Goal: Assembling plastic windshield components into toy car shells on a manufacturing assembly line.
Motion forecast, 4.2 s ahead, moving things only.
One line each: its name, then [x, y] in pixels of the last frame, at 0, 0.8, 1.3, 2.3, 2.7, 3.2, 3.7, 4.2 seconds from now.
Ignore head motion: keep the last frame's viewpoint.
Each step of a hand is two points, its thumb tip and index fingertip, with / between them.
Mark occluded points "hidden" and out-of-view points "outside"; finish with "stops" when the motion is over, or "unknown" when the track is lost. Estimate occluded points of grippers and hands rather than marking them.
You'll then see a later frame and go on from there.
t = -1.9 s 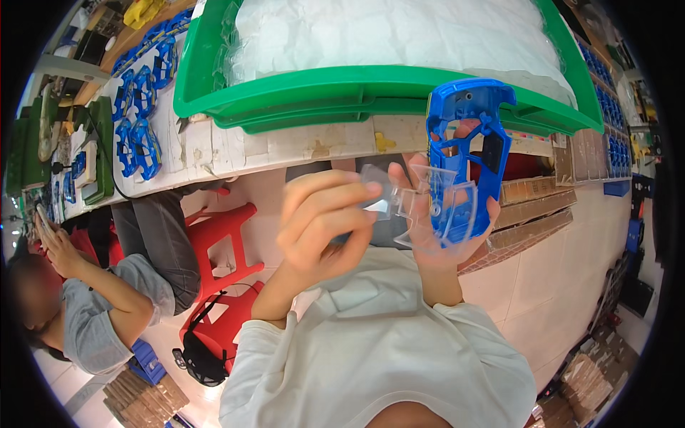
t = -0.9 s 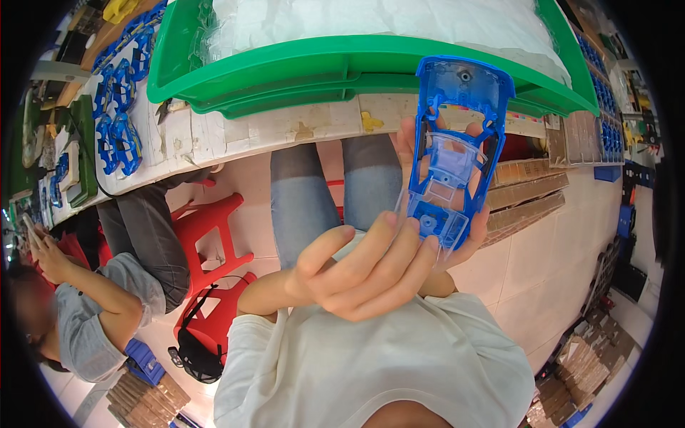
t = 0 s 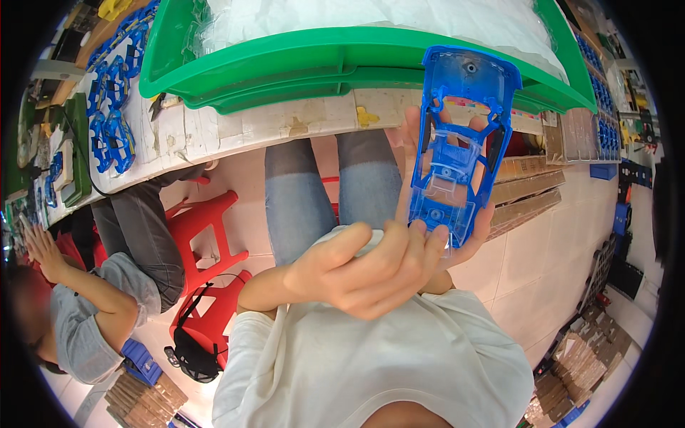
blue toy car shell: [462, 144] [455, 148] [446, 148] [458, 141] [456, 146] [444, 128] [449, 131] [442, 128]
clear plastic windshield: [447, 184] [447, 176] [440, 169] [451, 162] [451, 166] [441, 147] stops
left hand: [413, 244]/[438, 232] [422, 236]/[446, 220] [415, 228]/[439, 211] [461, 234]/[440, 159] [461, 228]/[442, 155] [444, 224]/[437, 170] [448, 231]/[437, 172] [440, 237]/[433, 175]
right hand: [501, 201]/[473, 119] [498, 209]/[470, 121] [488, 205]/[461, 123] [478, 218]/[441, 115] [493, 197]/[445, 102] [495, 183]/[434, 91] [507, 203]/[463, 91] [478, 191]/[417, 90]

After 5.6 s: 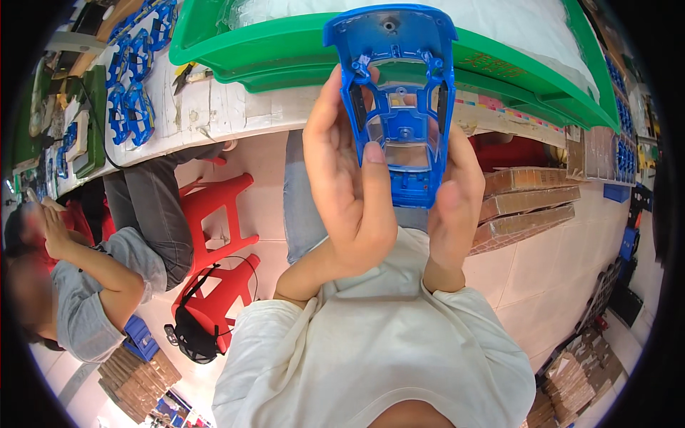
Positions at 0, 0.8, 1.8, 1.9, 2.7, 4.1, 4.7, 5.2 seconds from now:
blue toy car shell: [398, 107] [401, 107] [389, 109] [387, 110] [370, 115] [375, 114] [378, 112] [390, 120]
clear plastic windshield: [404, 126] [399, 120] [395, 124] [394, 125] [384, 127] [387, 124] [382, 119] [390, 126]
left hand: [378, 145]/[327, 75] [387, 138]/[372, 88] [374, 116]/[364, 92] [373, 115]/[364, 93] [365, 116]/[349, 102] [389, 141]/[372, 115] [379, 132]/[371, 109] [381, 140]/[382, 114]
right hand: [448, 176]/[426, 107] [410, 136]/[415, 121] [400, 136]/[408, 122] [399, 136]/[408, 122] [392, 141]/[402, 125] [404, 133]/[409, 147] [399, 133]/[404, 125] [398, 135]/[410, 135]

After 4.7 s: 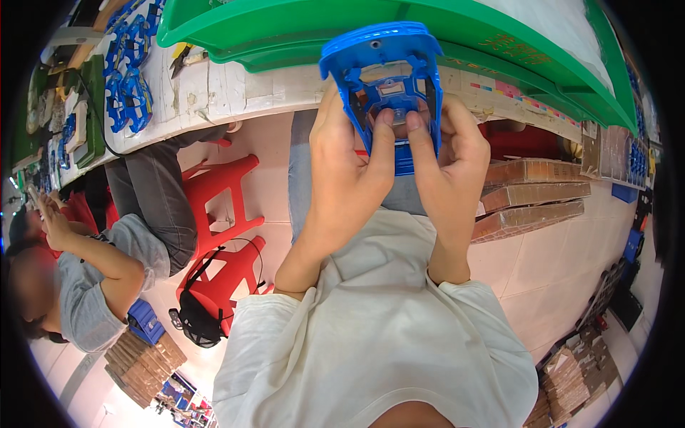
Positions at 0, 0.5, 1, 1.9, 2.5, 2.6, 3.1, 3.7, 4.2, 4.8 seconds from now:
blue toy car shell: [389, 93] [401, 102] [398, 100] [378, 98] [376, 96] [377, 97] [374, 97] [386, 107] [389, 99] [409, 101]
clear plastic windshield: [393, 102] [401, 109] [399, 105] [395, 108] [394, 106] [395, 106] [391, 105] [395, 117] [391, 105] [408, 111]
left hand: [389, 115]/[381, 90] [391, 124]/[393, 96] [388, 121]/[389, 91] [377, 104]/[363, 90] [380, 101]/[366, 86] [380, 102]/[368, 85] [371, 89]/[363, 81] [375, 100]/[370, 92] [382, 101]/[376, 90] [385, 107]/[384, 89]
right hand: [411, 117]/[417, 108] [410, 119]/[423, 120] [408, 117]/[422, 118] [404, 123]/[414, 122] [405, 120]/[415, 124] [405, 120]/[416, 123] [400, 123]/[415, 121] [405, 114]/[415, 105] [401, 102]/[412, 104] [411, 99]/[425, 106]

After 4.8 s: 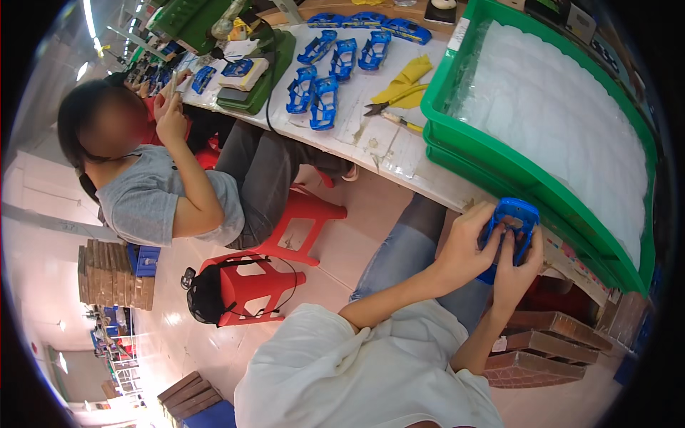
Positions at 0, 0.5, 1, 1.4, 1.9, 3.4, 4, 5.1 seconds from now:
blue toy car shell: [510, 230] [511, 222] [495, 222] [399, 146] [358, 82] [374, 96] stops
clear plastic windshield: [507, 235] [493, 229] [479, 232] [380, 151] hidden hidden hidden hidden
left hand: [497, 227]/[502, 217] [489, 220]/[492, 209] [499, 247]/[468, 194] [393, 138]/[372, 123] [361, 94]/[343, 75] [565, 65]/[570, 63] [594, 120]/[597, 121] [613, 118]/[611, 109]
right hand: [512, 229]/[517, 237] [500, 225]/[505, 227] [475, 231]/[491, 225] [398, 264]/[429, 215] [407, 260]/[415, 232] [647, 275]/[648, 283] [635, 186]/[640, 180] [639, 178]/[643, 173]

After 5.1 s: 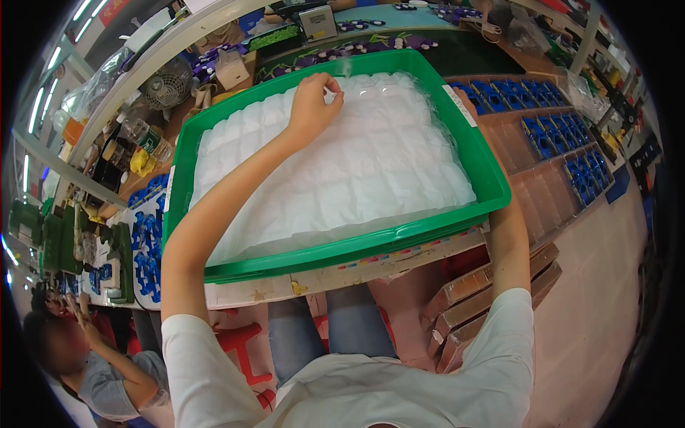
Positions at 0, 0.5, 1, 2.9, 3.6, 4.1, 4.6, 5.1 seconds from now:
blue toy car shell: hidden hidden [554, 106] [322, 328] [329, 332] [317, 334] [342, 315] [341, 315]
clear plastic windshield: [351, 94] [329, 172] [271, 234] [172, 332] [230, 279] [248, 304] [328, 363] [337, 362]
left hand: [351, 99]/[344, 94] [286, 208]/[297, 204] [248, 273]/[242, 257] [150, 331]/[156, 318] [220, 313]/[220, 304] [235, 337]/[227, 325] [307, 392]/[303, 394] [312, 393]/[312, 394]
right hand: [454, 99]/[458, 89] [453, 91]/[460, 79] [564, 96]/[558, 89] [314, 319]/[317, 295] [326, 324]/[332, 303] [316, 359]/[359, 298] [381, 342]/[371, 301] [382, 347]/[385, 300]

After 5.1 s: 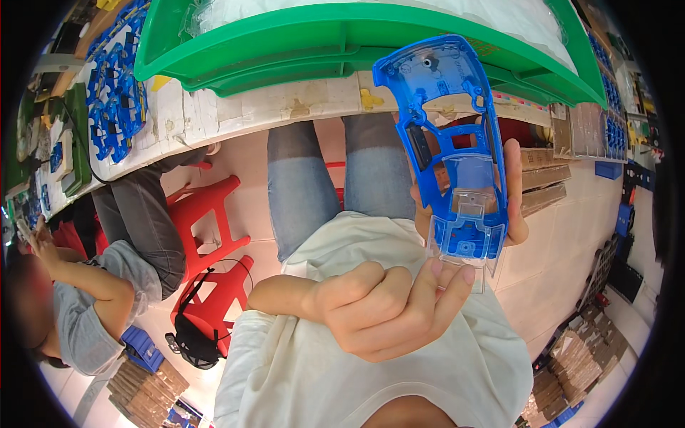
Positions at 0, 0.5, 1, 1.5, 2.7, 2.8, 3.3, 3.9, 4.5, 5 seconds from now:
blue toy car shell: [449, 144] [448, 145] [438, 134] [438, 137] [423, 135] [419, 135] [425, 140] [419, 132] [346, 127] [369, 130]
clear plastic windshield: [469, 214] [461, 185] [451, 166] [453, 177] [439, 163] [436, 157] [441, 159] [434, 151] [361, 142] [369, 143]
left hand: [436, 269]/[468, 272] [436, 250]/[469, 246] [429, 238]/[468, 222] [425, 252]/[461, 232] [427, 228]/[442, 196] [451, 237]/[435, 176] [459, 235]/[437, 170] [455, 219]/[426, 148] [357, 147]/[317, 85] [353, 133]/[343, 97]
right hand: [525, 196]/[514, 136] [448, 193]/[516, 179] [424, 207]/[477, 159] [486, 190]/[487, 127] [491, 188]/[473, 120] [474, 190]/[481, 138] [495, 208]/[496, 142] [487, 198]/[463, 120] [335, 205]/[422, 140] [378, 131]/[378, 123]

